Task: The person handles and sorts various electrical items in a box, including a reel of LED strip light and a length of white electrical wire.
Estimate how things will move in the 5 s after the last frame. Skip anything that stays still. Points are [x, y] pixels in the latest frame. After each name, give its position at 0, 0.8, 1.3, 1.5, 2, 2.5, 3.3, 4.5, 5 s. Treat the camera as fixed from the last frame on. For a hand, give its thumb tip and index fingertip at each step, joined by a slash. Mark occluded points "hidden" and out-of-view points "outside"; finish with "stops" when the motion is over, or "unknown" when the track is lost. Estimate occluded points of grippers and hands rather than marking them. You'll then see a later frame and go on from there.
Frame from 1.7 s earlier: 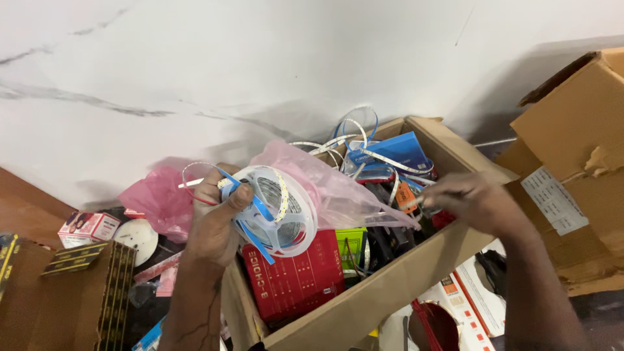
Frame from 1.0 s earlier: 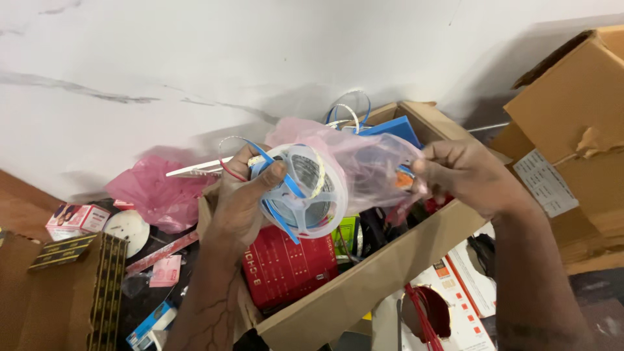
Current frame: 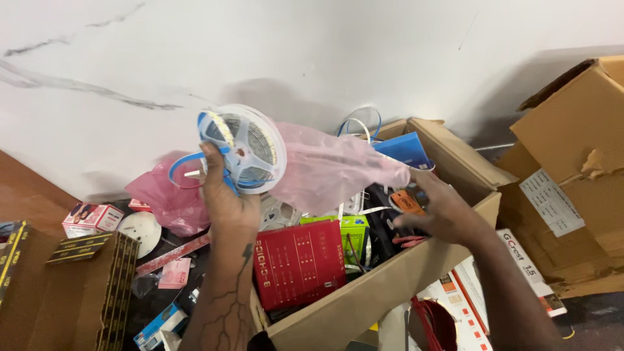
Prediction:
light pink plastic bag: [327, 171] [312, 174] [292, 161] [302, 157] [308, 146] [322, 169] [296, 170] [307, 171] [236, 185]
LED strip reel with blue backing: [242, 149] [243, 206] [325, 248] [324, 216] [305, 151] [310, 184] [296, 202] [301, 188] [230, 196]
left hand: [203, 151]/[221, 130] [253, 185]/[218, 169] [337, 215]/[350, 184] [320, 176]/[316, 164] [292, 135]/[275, 132] [266, 196]/[285, 172] [273, 223]/[287, 229] [256, 194]/[271, 148] [101, 65]/[126, 30]
right hand: [401, 222]/[404, 175] [377, 180]/[376, 173] [360, 184]/[352, 170] [377, 185]/[363, 170] [391, 171]/[378, 165] [429, 130]/[413, 126] [299, 208]/[280, 187] [310, 184]/[304, 163] [376, 148]/[378, 132]

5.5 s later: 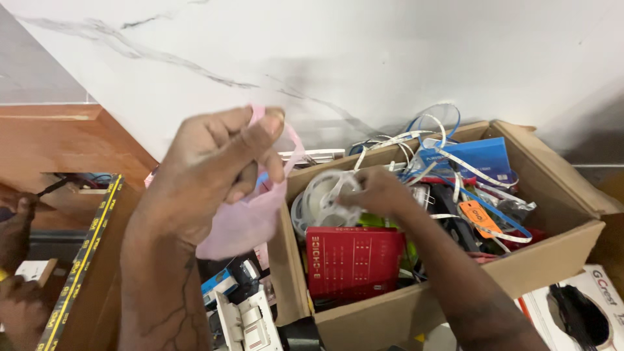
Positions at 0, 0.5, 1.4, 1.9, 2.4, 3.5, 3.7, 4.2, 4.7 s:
light pink plastic bag: [244, 213] [328, 226] [381, 209] [366, 143] [362, 147] [357, 215] [370, 196] [369, 195] [350, 179]
LED strip reel with blue backing: [239, 219] [317, 212] hidden hidden hidden hidden [360, 200] hidden hidden
white LED strip reel: [330, 200] [548, 98] [393, 187] [392, 208] [404, 196] [388, 155] [496, 79] [368, 167] [346, 186]
left hand: [267, 120]/[288, 139] [421, 57]/[408, 50] [385, 181]/[354, 156] [375, 156]/[374, 155] [390, 180]/[382, 181] [365, 150]/[370, 150] [337, 142]/[336, 172] [339, 145]/[360, 121] [318, 134]/[335, 76]
right hand: [338, 198]/[355, 194] [535, 125]/[538, 105] [395, 193]/[391, 160] [415, 175]/[396, 151] [427, 145]/[425, 138] [400, 164]/[431, 106] [485, 127]/[563, 73] [387, 173]/[372, 145] [353, 188]/[328, 177]

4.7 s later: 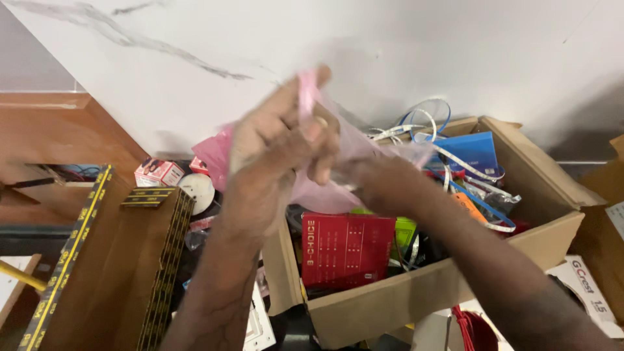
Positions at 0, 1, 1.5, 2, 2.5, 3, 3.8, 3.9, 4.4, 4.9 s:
light pink plastic bag: [346, 161] [238, 169] [371, 196] [389, 167] [343, 172] [334, 162] stops
stacked pair of LED strip reels: hidden [312, 202] [491, 102] [345, 164] [328, 191] [329, 189] [331, 187] [331, 187] hidden hidden
loose white and blue LED strip: hidden [414, 176] [414, 176] [414, 176] [419, 177] [444, 152] [435, 51] [484, 154] [487, 145] [455, 164]
red B-Choice box: [347, 250] [350, 248] [400, 257] stops
left hand: [314, 122]/[330, 70] [217, 45]/[237, 39] [391, 44]/[406, 46] [369, 58]/[364, 90] [302, 107]/[261, 89] [411, 109]/[419, 134] [293, 84]/[315, 105] [377, 135]/[375, 140] [411, 129]/[420, 165] [409, 160]/[409, 177]
right hand: [346, 184]/[321, 173] [317, 208]/[327, 183] [479, 146]/[488, 102] [352, 180]/[341, 137] [403, 162]/[400, 173] [497, 65]/[503, 65] [546, 129]/[553, 96] [511, 181]/[512, 107] [480, 115]/[466, 105] [465, 182]/[464, 179]

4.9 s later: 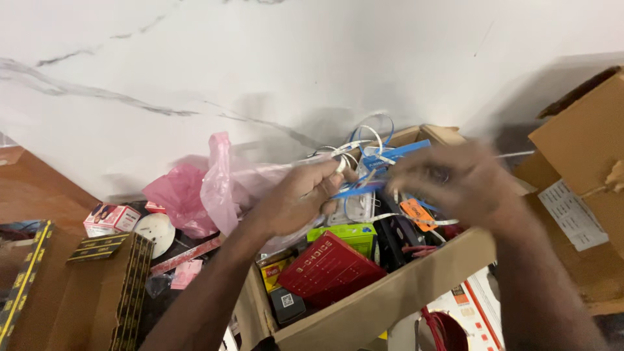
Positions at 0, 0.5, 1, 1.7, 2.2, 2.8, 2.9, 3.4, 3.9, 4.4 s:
loose white and blue LED strip: [359, 175] [305, 93] [312, 103] [357, 192] [349, 188] [324, 161] [270, 85] [285, 103] [314, 131] [327, 157]
left hand: [340, 170]/[346, 184] [345, 113]/[337, 94] [356, 143]/[342, 99] [354, 224]/[350, 246] [351, 220]/[355, 249] [300, 212]/[356, 168] [290, 150]/[326, 77] [305, 112]/[325, 92] [316, 154]/[348, 142] [331, 184]/[341, 180]
right hand: [393, 182]/[393, 179] [329, 244]/[334, 234] [330, 256]/[344, 238] [365, 181]/[362, 168] [368, 166]/[369, 156] [351, 180]/[348, 180] [311, 264]/[316, 250] [309, 225]/[313, 204] [340, 197]/[343, 201] [350, 160]/[335, 154]

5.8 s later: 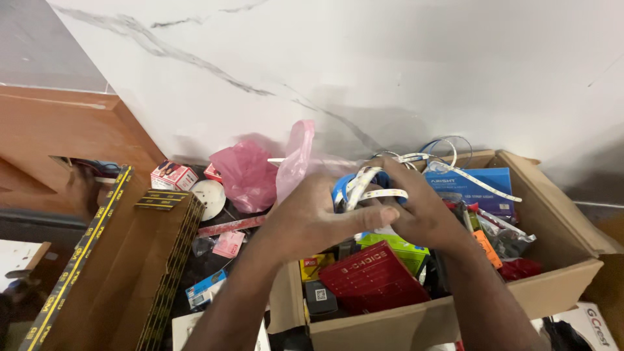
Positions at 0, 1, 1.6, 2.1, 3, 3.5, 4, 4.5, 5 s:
light pink plastic bag: [297, 171] [328, 206] [362, 200] [349, 209] [353, 215] stops
loose white and blue LED strip: [361, 190] [327, 185] [335, 191] [342, 196] [351, 200] [356, 202] stops
tangled white and blue LED strip: [441, 158] [441, 158] [441, 158] [441, 158] [463, 143] [383, 148] [423, 182] [461, 151] [461, 158]
left hand: [394, 217]/[379, 216] [314, 172]/[290, 165] [346, 176]/[361, 172] [313, 172]/[329, 165] [477, 163]/[468, 108] [348, 86]/[351, 96] [440, 79]/[449, 77] [416, 151]/[411, 144] [447, 136]/[448, 124]
right hand: [371, 199]/[365, 174] [334, 193]/[330, 171] [315, 200]/[306, 192] [347, 203]/[334, 186] [484, 152]/[481, 150] [562, 125]/[589, 92] [423, 227]/[424, 108] [530, 141]/[509, 131] [497, 169]/[526, 105]

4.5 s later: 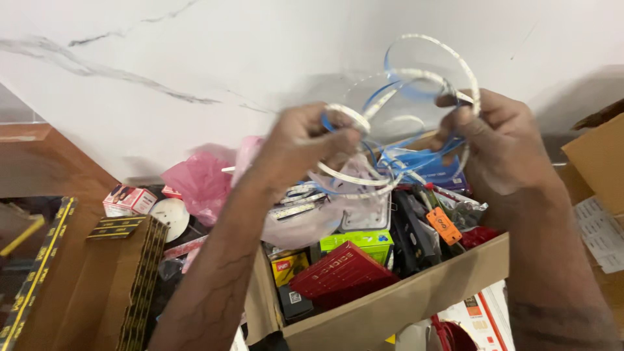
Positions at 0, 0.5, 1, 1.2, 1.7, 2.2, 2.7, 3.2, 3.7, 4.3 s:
tangled white and blue LED strip: [400, 132] [399, 140] [395, 126] [405, 157] [405, 175] [393, 173] [375, 173] [386, 178] [411, 173] [407, 156]
left hand: [356, 137]/[355, 131] [381, 119]/[382, 107] [282, 97]/[273, 63] [330, 126]/[351, 77] [403, 149]/[411, 114] [388, 116]/[401, 121] [320, 87]/[324, 74] [366, 103]/[380, 103] [385, 203]/[389, 220] [393, 169]/[429, 169]
right hand: [464, 114]/[446, 106] [436, 145]/[452, 79] [511, 97]/[494, 105] [491, 94]/[474, 116] [420, 161]/[412, 176] [394, 183]/[453, 133] [403, 242]/[407, 251] [417, 193]/[415, 168] [480, 127]/[470, 126] [370, 197]/[366, 195]

